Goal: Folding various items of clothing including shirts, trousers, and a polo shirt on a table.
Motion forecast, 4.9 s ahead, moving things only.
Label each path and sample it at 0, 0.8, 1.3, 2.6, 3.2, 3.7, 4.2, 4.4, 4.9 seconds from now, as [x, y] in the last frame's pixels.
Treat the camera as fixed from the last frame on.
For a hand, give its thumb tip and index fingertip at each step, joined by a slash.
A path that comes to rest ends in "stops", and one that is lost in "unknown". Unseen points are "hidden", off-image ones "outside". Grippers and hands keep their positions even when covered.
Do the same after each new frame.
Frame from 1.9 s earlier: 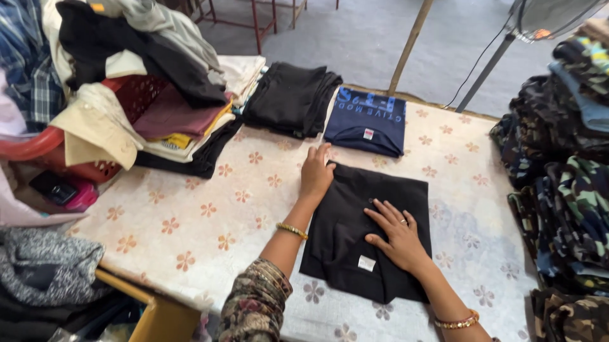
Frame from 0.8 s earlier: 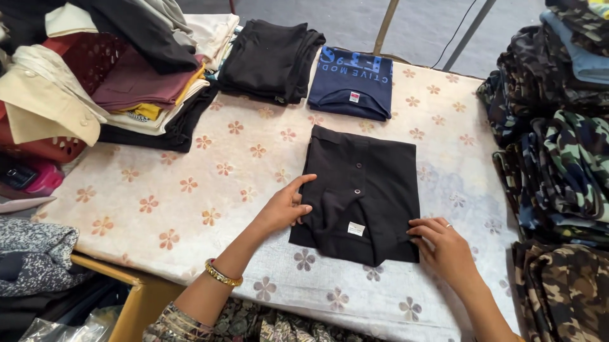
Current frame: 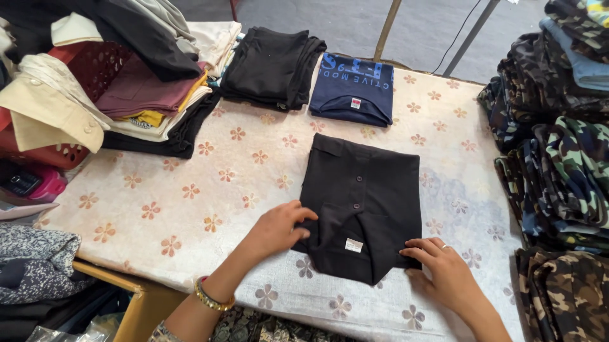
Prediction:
left hand: [307, 237]/[313, 218] [349, 170]/[347, 142] [333, 202]/[339, 179] [353, 167]/[357, 143] [342, 182]/[350, 159] [308, 247]/[317, 220] [300, 221]/[303, 205] [316, 202]/[308, 174] [309, 229]/[298, 184]
right hand: [414, 271]/[403, 249] [372, 179]/[382, 152] [384, 204]/[388, 178] [366, 169]/[374, 143] [378, 185]/[383, 160] [394, 258]/[392, 230] [417, 258]/[421, 241] [401, 239]/[416, 209] [405, 239]/[410, 209]

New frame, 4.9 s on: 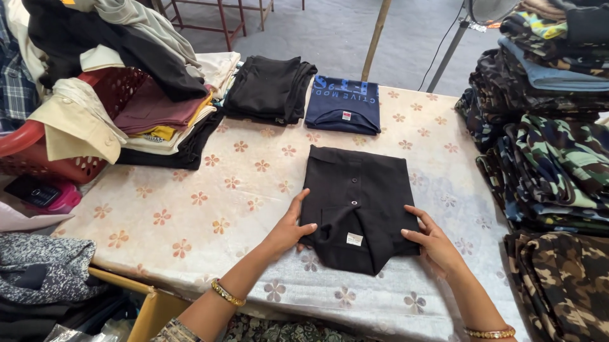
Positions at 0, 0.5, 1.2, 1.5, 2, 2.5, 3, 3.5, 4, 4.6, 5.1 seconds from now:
black buttoned polo shirt: [356, 204] [353, 213] [275, 68] [266, 86] [263, 81] stops
light grey T-shirt: [152, 27] [152, 27] [152, 27] [152, 27] [152, 27] [152, 27] [152, 27] [152, 27] [147, 23] outside [432, 155]
loose black garment: [119, 40] [119, 40] [119, 40] [119, 40] [119, 40] [119, 40] [119, 40] [119, 40] [119, 40] [119, 40] [215, 102]
left hand: [315, 226]/[303, 186] [289, 197]/[305, 175] [232, 66]/[226, 55] [225, 89]/[230, 87] [244, 102]/[235, 80] [238, 105]/[235, 92] [269, 152]/[270, 135] [194, 88]/[189, 77] [159, 42]/[148, 29] outside [477, 121]/[514, 41]
right hand: [404, 232]/[406, 206] [421, 226]/[407, 188] [307, 86]/[309, 71] [298, 111]/[298, 103] [308, 172]/[303, 146] [332, 206]/[325, 186] [334, 205]/[328, 187] [335, 205]/[329, 186] [330, 200]/[324, 182] [332, 201]/[326, 182] [358, 191]/[364, 165]

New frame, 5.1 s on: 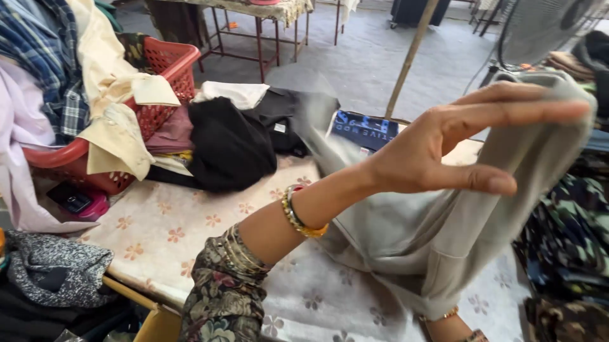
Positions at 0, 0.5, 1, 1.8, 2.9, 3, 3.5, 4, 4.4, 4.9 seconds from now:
light grey T-shirt: [447, 223] [414, 181] [476, 262] [458, 267] [386, 231] [373, 236] [359, 253] [377, 253] [403, 249] [488, 242]
loose black garment: [228, 147] [301, 207] [284, 205] [42, 57] [65, 78] stops
left hand: [499, 197]/[543, 118] [322, 79]/[324, 38] [255, 206]/[261, 192] [60, 84]/[37, 58] [340, 149]/[346, 143] [334, 151]/[335, 146] [313, 209]/[306, 199] [328, 234]/[333, 207] [360, 218]/[370, 209] [445, 229]/[456, 214]
right hand: [373, 234]/[381, 207] [533, 198]/[525, 195] [586, 230]/[571, 213] [519, 212]/[519, 201] [469, 266]/[469, 213] [470, 251]/[463, 208] [413, 233]/[400, 212] [454, 203]/[451, 202] [523, 200]/[521, 206] outside

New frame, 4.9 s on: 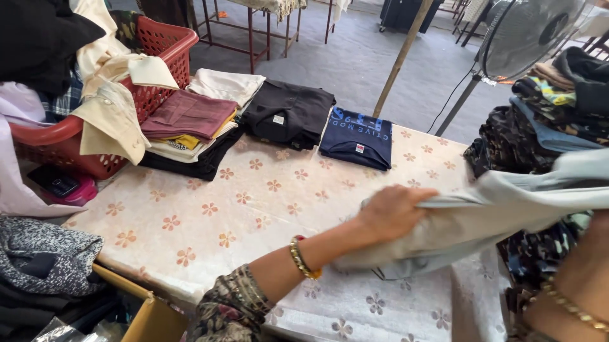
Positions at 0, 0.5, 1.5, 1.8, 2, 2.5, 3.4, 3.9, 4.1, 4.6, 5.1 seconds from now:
light grey T-shirt: [466, 223] [452, 208] [329, 206] [331, 208] [327, 203] [334, 206] [332, 201] [343, 180] [353, 137] [339, 209] [322, 220]
left hand: [430, 211]/[440, 198] [407, 207]/[422, 183] [233, 231]/[244, 226] [222, 248]/[236, 212] [215, 235]/[230, 217] [221, 189]/[229, 189] [214, 196]/[222, 181] [232, 125]/[231, 125] [218, 63]/[221, 60] [215, 189]/[223, 185] [196, 223]/[199, 218]
right hand: outside [556, 39]/[546, 24] [419, 304]/[413, 281] [423, 278]/[422, 271] [471, 267]/[459, 261] [480, 241]/[480, 236] [470, 269]/[466, 258] [509, 199]/[507, 195] [551, 160]/[548, 156] [495, 287]/[482, 276] [474, 308]/[467, 298]

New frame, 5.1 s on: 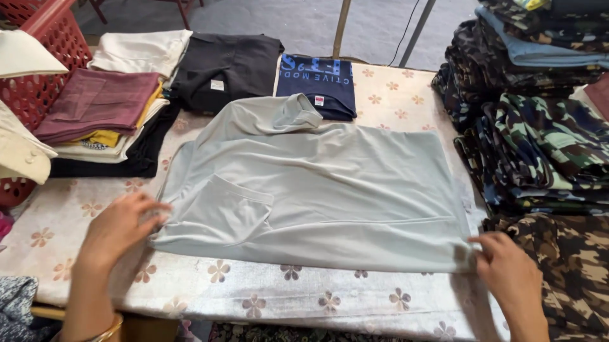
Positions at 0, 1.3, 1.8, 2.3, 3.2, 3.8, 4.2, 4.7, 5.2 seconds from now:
light grey T-shirt: [309, 190] [337, 184] [335, 176] [336, 194] [316, 194] [311, 193] [312, 182] [317, 180] [325, 187]
left hand: [170, 223]/[172, 216] [204, 205]/[195, 200] [180, 203]/[182, 179] [189, 222]/[193, 200] [248, 199]/[248, 176] [271, 125]/[290, 110] [280, 100]/[286, 94] [252, 60]/[252, 59] [242, 98]/[248, 78]
right hand: [477, 253]/[469, 243] [453, 246]/[443, 240] unknown

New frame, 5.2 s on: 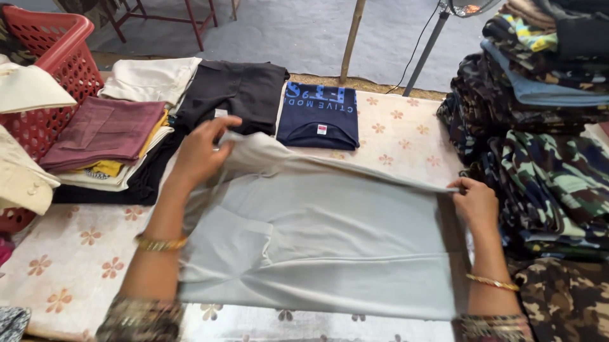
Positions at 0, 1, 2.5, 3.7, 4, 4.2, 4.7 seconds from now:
light grey T-shirt: [319, 233] [321, 246] [320, 242] [327, 234] [333, 233] [321, 233] [312, 230]
left hand: [231, 145]/[237, 124] [208, 181]/[200, 160] [228, 201]/[222, 189] [216, 175]/[206, 167] [220, 184]/[207, 166] [211, 178]/[201, 169] [274, 218]/[271, 183]
right hand: [457, 193]/[454, 185] [456, 204]/[469, 202] [457, 230]/[446, 216] [444, 198]/[446, 187] [447, 199]/[454, 191] [448, 196]/[452, 191] [431, 228]/[432, 204]

